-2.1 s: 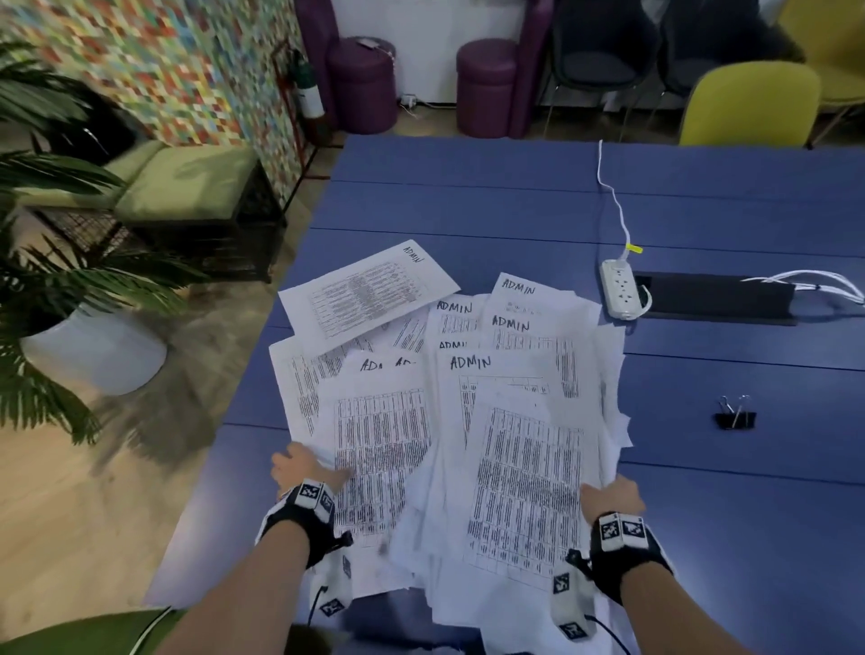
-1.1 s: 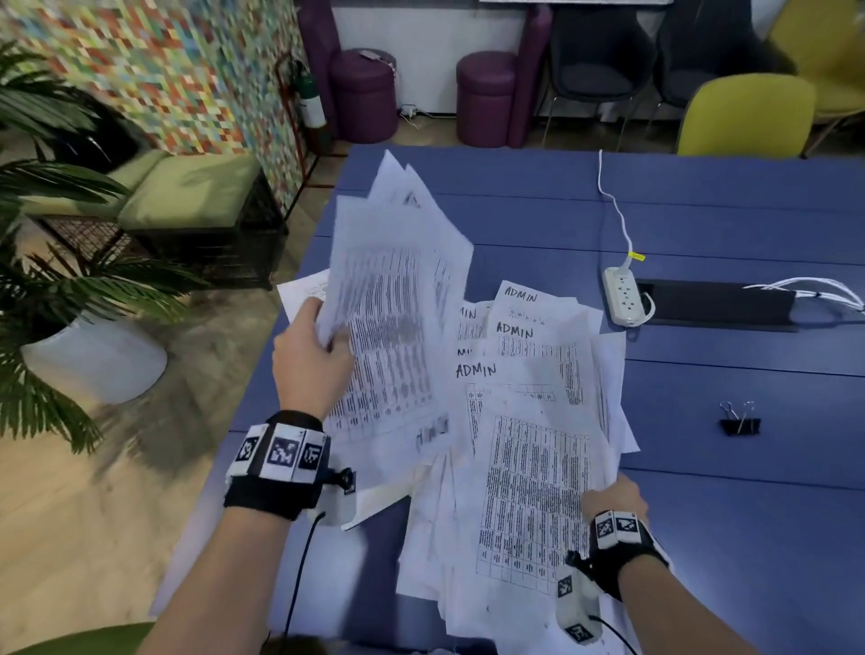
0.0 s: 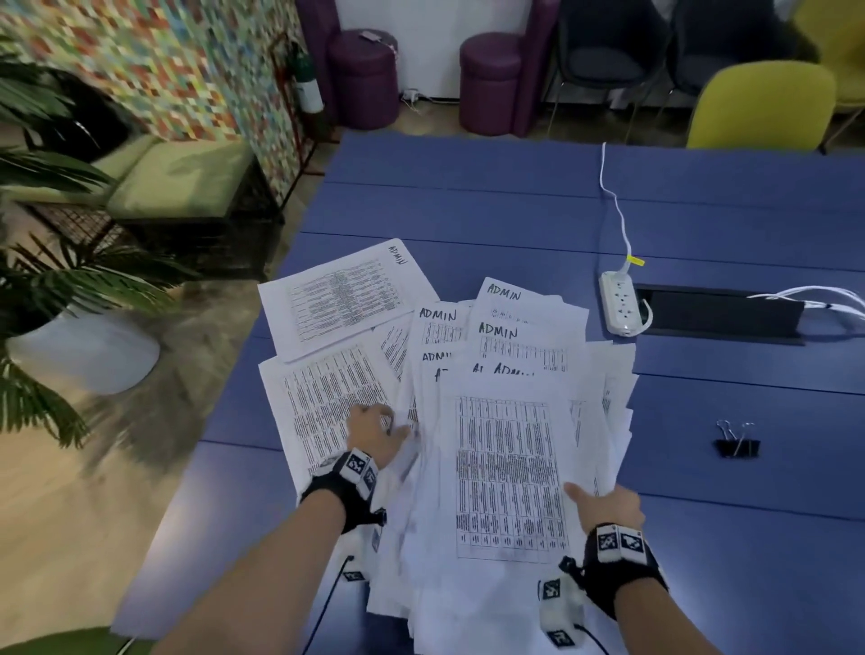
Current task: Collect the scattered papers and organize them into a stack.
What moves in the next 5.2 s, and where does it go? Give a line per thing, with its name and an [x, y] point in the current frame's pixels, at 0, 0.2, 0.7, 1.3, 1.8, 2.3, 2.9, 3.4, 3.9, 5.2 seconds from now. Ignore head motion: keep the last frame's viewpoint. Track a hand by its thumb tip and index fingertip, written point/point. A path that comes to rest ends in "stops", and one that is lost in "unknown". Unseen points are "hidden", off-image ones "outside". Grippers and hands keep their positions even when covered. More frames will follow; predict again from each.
stack of printed papers: [507, 473] [501, 455] [495, 449] [502, 445] [500, 445] [501, 451] [490, 459] [488, 459] [491, 455] [514, 481]
small bunch of printed sheets: [507, 479] [507, 464] [502, 451] [507, 456] [505, 461] [504, 463] [506, 476] [504, 481] [505, 483] hidden
printed sheet marked ADMIN: [347, 297] [347, 297] [347, 297] [340, 321] [339, 320] [343, 358] [361, 407] [382, 396] [382, 398] [481, 455]
printed sheet with table: [331, 405] [336, 408] [331, 384] [301, 402] [273, 387] [273, 387] hidden hidden hidden hidden
left hand: [407, 425]/[392, 414] [349, 412]/[345, 395] [348, 377]/[325, 347] [324, 397]/[311, 362] [308, 394]/[310, 390] [350, 426]/[349, 428] [351, 454]/[289, 455] [350, 421]/[317, 432] [350, 426]/[320, 427] [436, 446]/[398, 424]
right hand: [565, 483]/[588, 502] [569, 470]/[579, 485] [570, 462]/[579, 469] [566, 475]/[573, 480] [566, 477]/[573, 481] [564, 478]/[571, 482] [573, 509]/[581, 512] [569, 513]/[577, 517] [570, 512]/[574, 515] unknown

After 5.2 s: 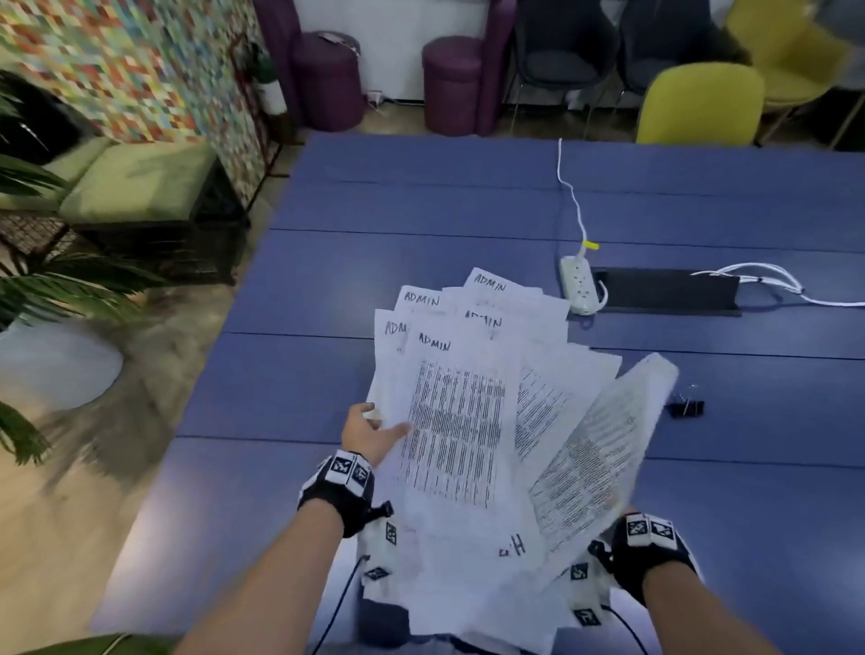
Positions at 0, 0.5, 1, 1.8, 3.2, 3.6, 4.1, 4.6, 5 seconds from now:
stack of printed papers: [487, 452] [495, 455] [486, 448] [492, 452] [456, 445] [455, 446] [445, 448] stops
left hand: [411, 424]/[373, 407] [394, 430]/[364, 405] [634, 489]/[606, 452] [368, 421]/[334, 402] [371, 461]/[382, 449] [374, 461]/[374, 452] [356, 450]/[350, 436] [345, 449]/[343, 431] [355, 455]/[348, 441]

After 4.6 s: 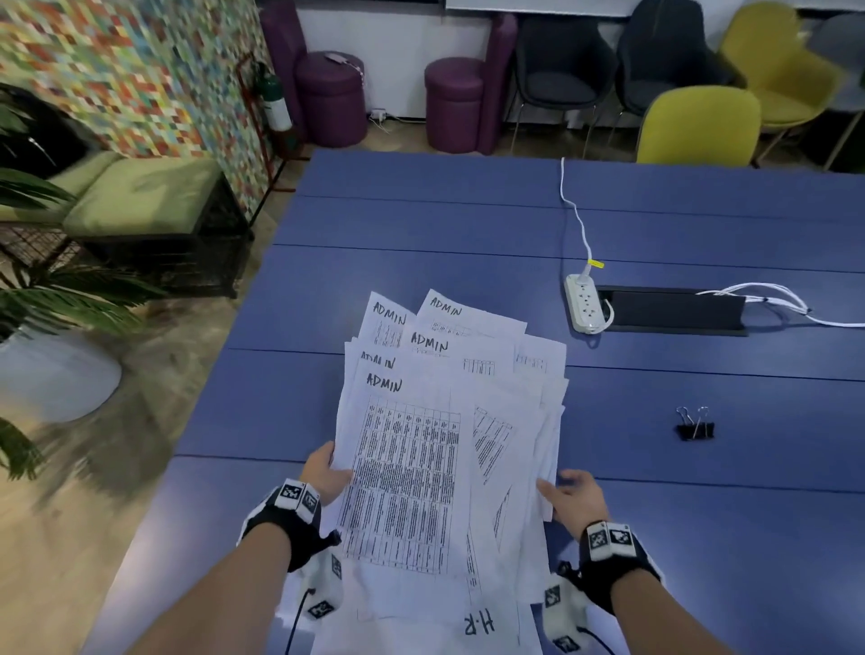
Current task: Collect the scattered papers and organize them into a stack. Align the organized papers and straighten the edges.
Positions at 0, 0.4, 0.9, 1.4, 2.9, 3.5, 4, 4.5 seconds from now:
stack of printed papers: [446, 473] [447, 473] [448, 475] [410, 440] [422, 475] [428, 474] [425, 455] [438, 251]
left hand: [349, 471]/[346, 452] [359, 478]/[351, 462] [355, 479]/[353, 447] [320, 456]/[320, 436] [316, 455]/[305, 469] [339, 443]/[343, 456] [375, 476]/[339, 459] [379, 339]/[365, 310]
right hand: [532, 486]/[551, 485] [556, 473]/[550, 464] [560, 499]/[553, 496] [566, 517]/[552, 497] [492, 499]/[499, 489] [472, 498]/[502, 487] [476, 470]/[498, 467] [529, 342]/[536, 327]

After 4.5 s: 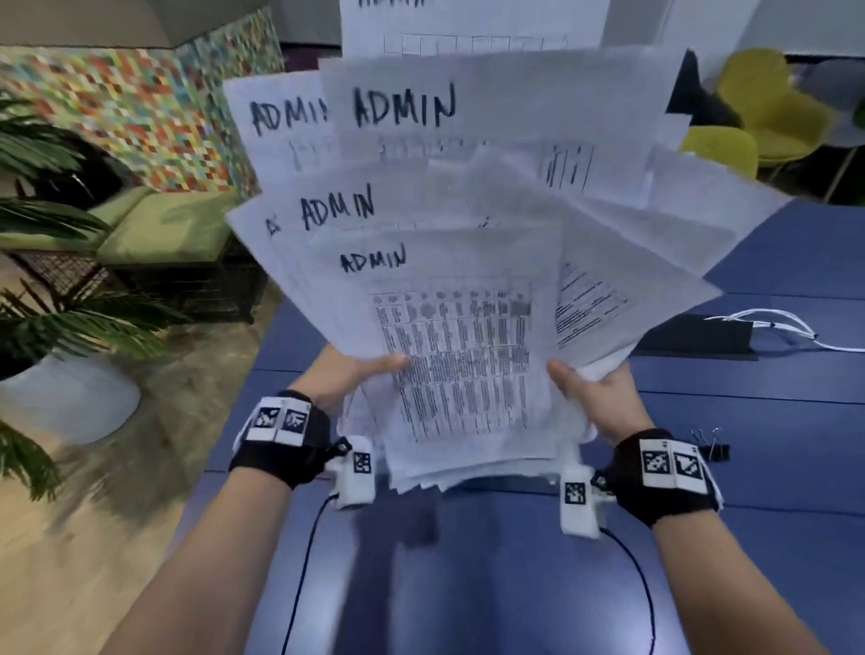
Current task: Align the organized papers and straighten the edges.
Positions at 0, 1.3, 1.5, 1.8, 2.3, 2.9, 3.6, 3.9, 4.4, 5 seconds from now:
stack of printed papers: [466, 277] [502, 270] [504, 273] [477, 378] [498, 351] [495, 354] [494, 322] [485, 378] [493, 341] [471, 449]
left hand: [413, 356]/[398, 330] [438, 344]/[417, 316] [433, 341]/[405, 322] [433, 377]/[418, 351] [430, 386]/[417, 349] [423, 351]/[415, 328] [436, 345]/[420, 330] [438, 357]/[421, 328] [414, 344]/[400, 327] [412, 402]/[395, 414]
right hand: [550, 360]/[555, 347] [560, 351]/[575, 336] [567, 374]/[577, 362] [539, 404]/[552, 384] [539, 401]/[549, 373] [529, 385]/[547, 364] [542, 369]/[559, 348] [545, 410]/[557, 381] [549, 384]/[555, 358] [517, 401]/[530, 389]

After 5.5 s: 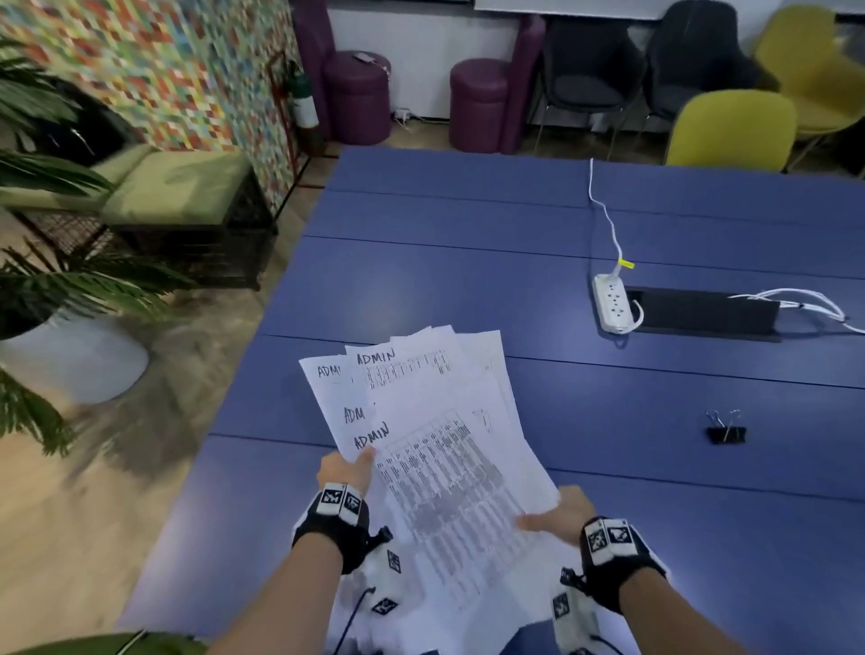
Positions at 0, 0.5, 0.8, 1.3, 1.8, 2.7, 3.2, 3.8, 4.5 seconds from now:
stack of printed papers: [439, 479] [450, 453] [459, 457] [470, 472] [466, 472] [449, 495] [487, 302] [520, 376] [501, 361]
left hand: [375, 449]/[359, 459] [385, 464]/[367, 473] [390, 479]/[339, 474] [315, 458]/[314, 454] [355, 429]/[332, 418] [352, 477]/[335, 464] [376, 347]/[359, 312] [396, 413]/[392, 398] [419, 431]/[416, 385]
right hand: [513, 523]/[528, 512] [538, 481]/[556, 495] [544, 487]/[563, 488] [616, 489]/[612, 500] [576, 510]/[581, 509] [544, 487]/[545, 479] [592, 376]/[604, 351] [581, 431]/[596, 426] [596, 376]/[602, 369]

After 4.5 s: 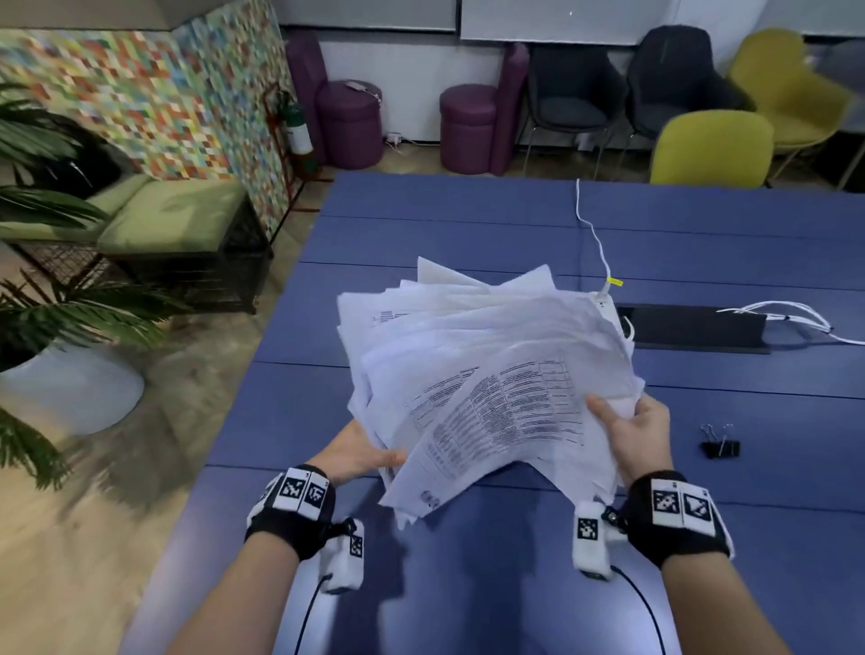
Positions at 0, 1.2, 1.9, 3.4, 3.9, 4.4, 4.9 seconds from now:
stack of printed papers: [493, 385] [490, 380] [496, 413] [502, 392] [494, 385] [462, 435] [438, 449]
left hand: [414, 459]/[411, 411] [333, 375]/[326, 357] [371, 424]/[365, 405] [396, 421]/[383, 397] [384, 397]/[377, 383] [324, 416]/[280, 408] [392, 477]/[364, 487]
right hand: [587, 397]/[593, 390] [627, 354]/[621, 345] [621, 403]/[617, 386] [579, 423]/[589, 411] [576, 405]/[592, 412] [550, 466]/[555, 464] [486, 531]/[485, 522]

